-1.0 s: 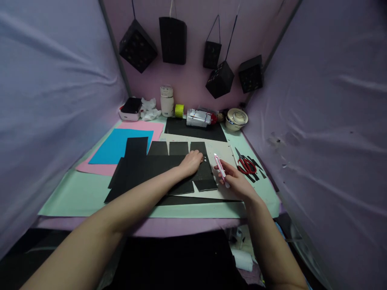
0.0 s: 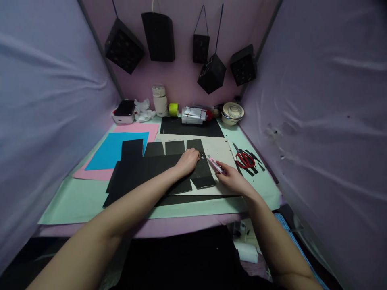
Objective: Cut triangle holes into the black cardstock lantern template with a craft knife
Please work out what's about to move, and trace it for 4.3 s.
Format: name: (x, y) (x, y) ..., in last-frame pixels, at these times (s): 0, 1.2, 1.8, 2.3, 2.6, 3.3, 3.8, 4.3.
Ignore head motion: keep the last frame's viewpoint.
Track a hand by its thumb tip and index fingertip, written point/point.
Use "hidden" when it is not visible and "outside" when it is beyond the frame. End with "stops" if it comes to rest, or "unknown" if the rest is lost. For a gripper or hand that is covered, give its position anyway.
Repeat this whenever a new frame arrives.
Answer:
pink craft knife: (215, 165) (208, 164) (208, 164) (227, 161) (243, 158) (217, 154) (180, 161) (180, 157)
left hand: (198, 157)/(199, 159) (199, 157)/(199, 159) (197, 155)/(198, 158) (233, 164)/(234, 167) (233, 184)/(240, 177) (197, 178)/(196, 170) (175, 153)/(179, 156) (180, 158)/(183, 158)
right hand: (218, 174)/(214, 162) (212, 168)/(209, 167) (213, 168)/(209, 166) unknown

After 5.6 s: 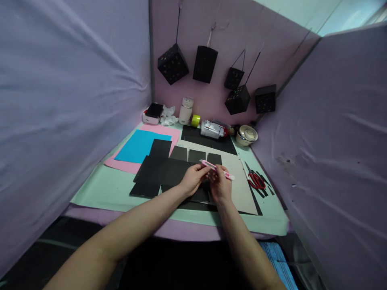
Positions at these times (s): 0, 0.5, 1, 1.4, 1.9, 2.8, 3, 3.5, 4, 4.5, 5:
pink craft knife: (216, 169) (223, 172) (229, 174) (231, 166) (230, 170) (228, 170) (228, 172) (228, 173) stops
left hand: (213, 166)/(211, 167) (204, 157)/(206, 164) (211, 166)/(208, 169) (213, 182)/(216, 176) (212, 186)/(213, 180) stops

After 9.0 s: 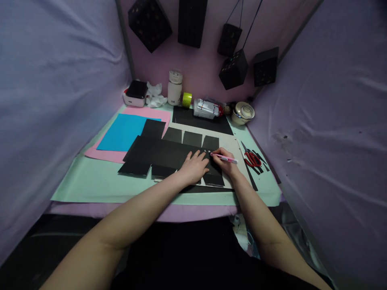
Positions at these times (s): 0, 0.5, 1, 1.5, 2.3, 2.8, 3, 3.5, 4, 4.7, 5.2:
pink craft knife: (224, 157) (223, 157) (223, 157) (223, 158) (227, 156) (226, 156) (225, 157) (223, 158) (226, 160) (230, 154) (228, 148)
right hand: (213, 155)/(213, 156) (212, 155)/(212, 156) (212, 155)/(212, 156) (212, 155)/(212, 156) (215, 153)/(215, 156) (214, 154)/(214, 156) (213, 155)/(213, 156) (212, 155)/(212, 156) (213, 157)/(214, 158) (218, 150)/(217, 147) (217, 151)/(218, 152)

